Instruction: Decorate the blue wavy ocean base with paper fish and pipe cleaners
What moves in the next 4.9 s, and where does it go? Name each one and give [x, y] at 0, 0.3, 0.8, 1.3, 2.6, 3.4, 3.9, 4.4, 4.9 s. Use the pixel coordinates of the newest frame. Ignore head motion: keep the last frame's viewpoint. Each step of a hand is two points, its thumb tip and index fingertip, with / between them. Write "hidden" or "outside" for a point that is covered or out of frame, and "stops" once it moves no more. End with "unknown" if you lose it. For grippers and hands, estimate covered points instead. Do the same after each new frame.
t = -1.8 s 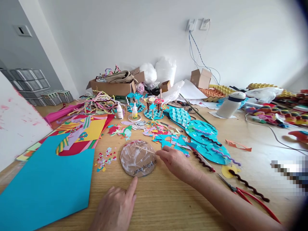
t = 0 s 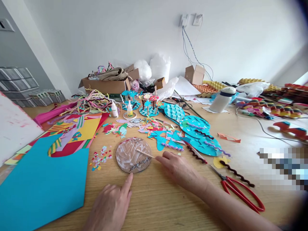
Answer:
thin wooden stick: [145, 154] [145, 154] [150, 146] [149, 143] [135, 143] [150, 145] [154, 152] [153, 151] [156, 154]
left hand: [123, 189]/[132, 176] [123, 189]/[132, 176] [123, 189]/[132, 176] [123, 188]/[132, 176] [123, 190]/[132, 176] [123, 190]/[132, 176] [130, 188]/[139, 175] [142, 179]/[148, 167] [135, 182]/[141, 172]
right hand: [166, 166]/[157, 164] [167, 167]/[157, 165] [167, 158]/[159, 157] [167, 153]/[160, 153] [152, 149]/[147, 149] [165, 154]/[161, 156] [173, 161]/[163, 159] [173, 162]/[166, 162] [176, 166]/[167, 165]

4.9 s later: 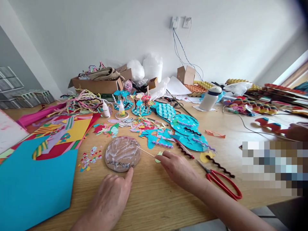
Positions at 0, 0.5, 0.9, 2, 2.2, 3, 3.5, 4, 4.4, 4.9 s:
thin wooden stick: [146, 152] [150, 160] [146, 156] [146, 163] [143, 169] [148, 158] [143, 160] [140, 166] [141, 164] [144, 168]
left hand: [125, 180]/[131, 170] [123, 184]/[130, 171] [121, 186]/[127, 172] [115, 189]/[122, 173] [115, 187]/[122, 172] [115, 188]/[121, 173] [112, 187]/[118, 172] [108, 184]/[113, 170] [108, 179]/[113, 166] [114, 181]/[118, 167]
right hand: [165, 162]/[156, 162] [171, 176]/[163, 176] [167, 168]/[160, 169] [168, 176]/[159, 177] [164, 181]/[159, 184] [167, 172]/[159, 172] [162, 174]/[155, 176] [157, 182]/[150, 184] [161, 180]/[152, 180] [164, 185]/[156, 185]

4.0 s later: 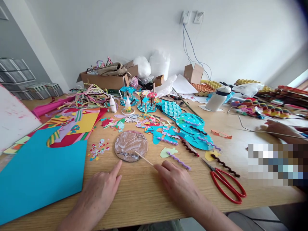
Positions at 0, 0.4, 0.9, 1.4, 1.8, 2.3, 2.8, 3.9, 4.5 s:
thin wooden stick: [145, 159] [147, 157] [149, 161] [152, 159] [154, 159] [145, 163] [149, 161] [137, 163] [137, 160]
left hand: [116, 174]/[120, 162] [115, 169]/[119, 157] [121, 171]/[125, 160] [110, 167]/[120, 160] [116, 169]/[127, 161] [115, 167]/[125, 159] [115, 168]/[126, 160] [116, 169]/[127, 160] [113, 170]/[124, 162]
right hand: [162, 175]/[155, 176] [166, 174]/[157, 173] [169, 178]/[161, 178] [170, 177]/[160, 173] [172, 175]/[162, 172] [163, 180]/[156, 180] [167, 178]/[160, 179] [155, 182]/[149, 182] [150, 177]/[145, 178]

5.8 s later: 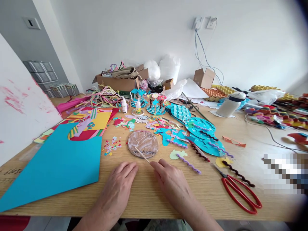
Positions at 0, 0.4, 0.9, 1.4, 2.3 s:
thin wooden stick: [142, 155] [144, 152] [145, 152] [138, 142] [140, 144]
left hand: [127, 175]/[139, 167] [125, 182]/[139, 177] [127, 187]/[139, 181] [130, 183]/[139, 179] [129, 182]/[138, 178]
right hand: [158, 171]/[151, 169] [162, 163]/[154, 162] [161, 149]/[155, 152] [152, 140]/[147, 142] [153, 140]/[147, 142]

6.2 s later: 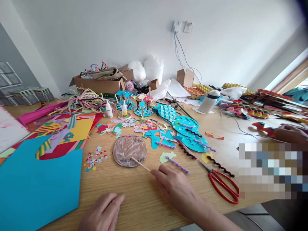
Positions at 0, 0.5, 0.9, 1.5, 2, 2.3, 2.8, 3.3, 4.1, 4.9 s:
thin wooden stick: [141, 164] [152, 151] [155, 154] [160, 146] [156, 149] [150, 157] [147, 163] [151, 163] [134, 161] [150, 164]
right hand: [160, 177]/[155, 180] [167, 164]/[163, 166] [170, 166]/[164, 167] [173, 156]/[167, 157] [171, 160]/[165, 162] [167, 167]/[163, 170] [166, 172]/[163, 176] [170, 174]/[161, 173] [153, 175]/[149, 177] [167, 177]/[161, 179]

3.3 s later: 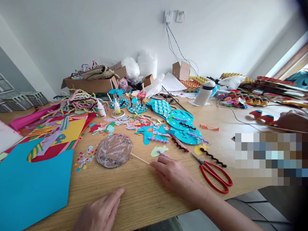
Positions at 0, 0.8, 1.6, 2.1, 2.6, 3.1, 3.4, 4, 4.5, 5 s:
thin wooden stick: [141, 158] [124, 158] [140, 159] [140, 161] [123, 158] [138, 151] [139, 159] stops
right hand: [159, 168]/[151, 168] [142, 170]/[139, 172] [156, 171]/[151, 173] [157, 172]/[151, 173] [141, 169]/[137, 171] [155, 166]/[150, 168] [158, 174]/[151, 175] [158, 170]/[152, 171] [158, 173]/[153, 174] [155, 172]/[151, 175]

